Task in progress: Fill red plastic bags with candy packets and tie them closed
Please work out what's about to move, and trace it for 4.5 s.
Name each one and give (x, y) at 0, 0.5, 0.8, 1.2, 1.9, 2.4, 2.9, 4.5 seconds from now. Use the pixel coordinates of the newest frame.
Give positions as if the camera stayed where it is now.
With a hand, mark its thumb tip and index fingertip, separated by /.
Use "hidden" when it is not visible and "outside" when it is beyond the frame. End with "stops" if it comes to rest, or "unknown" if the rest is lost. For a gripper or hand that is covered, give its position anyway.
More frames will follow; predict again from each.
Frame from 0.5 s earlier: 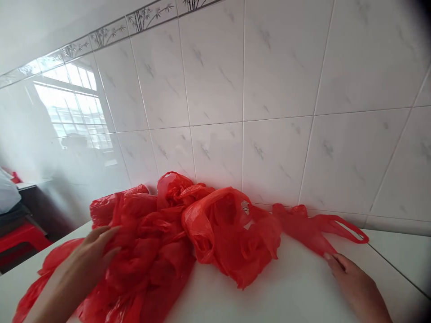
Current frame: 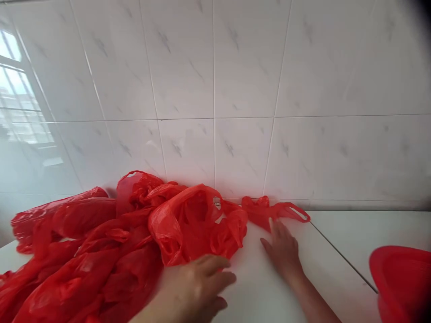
red plastic bag: (268, 214) (279, 251) (289, 287) (291, 273) (263, 257) (275, 268) (265, 275) (284, 296)
left hand: (221, 300)/(238, 286) (245, 255)/(247, 239) (258, 282)/(261, 278) (260, 272)/(257, 276) (226, 232)/(226, 231) (251, 275)/(246, 265) unknown

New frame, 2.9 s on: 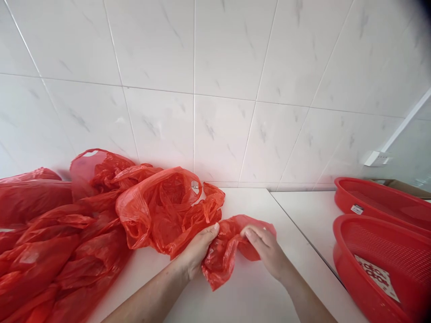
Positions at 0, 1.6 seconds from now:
red plastic bag: (232, 245) (244, 259)
right hand: (246, 231)/(246, 246) (256, 241)/(252, 243)

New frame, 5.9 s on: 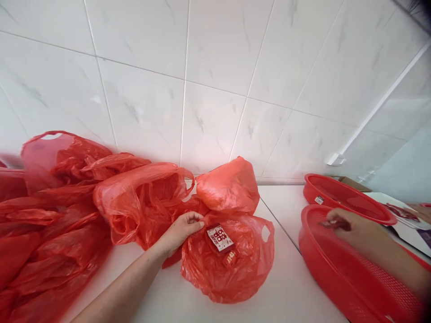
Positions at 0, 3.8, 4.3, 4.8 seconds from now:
left hand: (208, 223)/(205, 222) (208, 229)/(207, 229) stops

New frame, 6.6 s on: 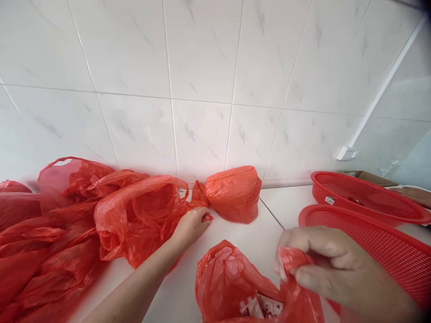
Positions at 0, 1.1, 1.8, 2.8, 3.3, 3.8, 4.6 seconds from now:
red plastic bag: (246, 289) (220, 240) (228, 260) (224, 252) (222, 251) (217, 256) (225, 251)
left hand: (211, 221)/(212, 218) (179, 216)/(189, 192) (237, 250)/(237, 228) (212, 234)/(215, 238) (214, 295)/(204, 225) unknown
right hand: (297, 276)/(300, 280) (290, 188)/(286, 202) (227, 218)/(226, 234) (233, 218)/(224, 211) (237, 254)/(232, 209) (219, 249)/(218, 243) (244, 214)/(244, 218)

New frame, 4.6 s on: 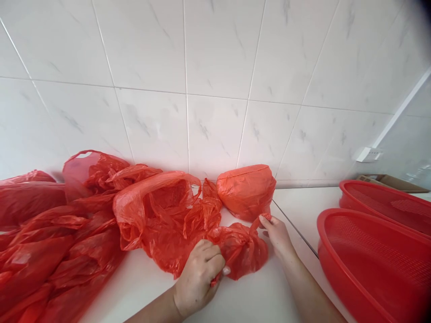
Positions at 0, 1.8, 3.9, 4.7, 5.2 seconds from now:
red plastic bag: hidden hidden (228, 252) (221, 273) (230, 286)
left hand: (225, 264)/(218, 277) (37, 233)/(30, 218) (199, 261)/(206, 259) (178, 216)/(174, 215) (207, 274)/(225, 261)
right hand: (258, 214)/(257, 218) (246, 230)/(244, 229) unknown

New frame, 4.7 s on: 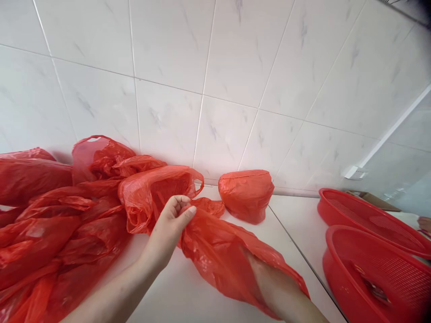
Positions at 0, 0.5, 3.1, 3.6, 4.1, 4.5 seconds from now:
red plastic bag: (232, 258) (231, 275) (245, 259) (247, 262) (246, 260) (244, 265)
shiny red candy packet: hidden hidden hidden hidden (337, 243) (251, 233)
left hand: (194, 206)/(190, 205) (211, 263)/(227, 253) (220, 280)/(230, 274) (219, 280)/(230, 276) (223, 277)/(230, 278) (227, 276)/(234, 285)

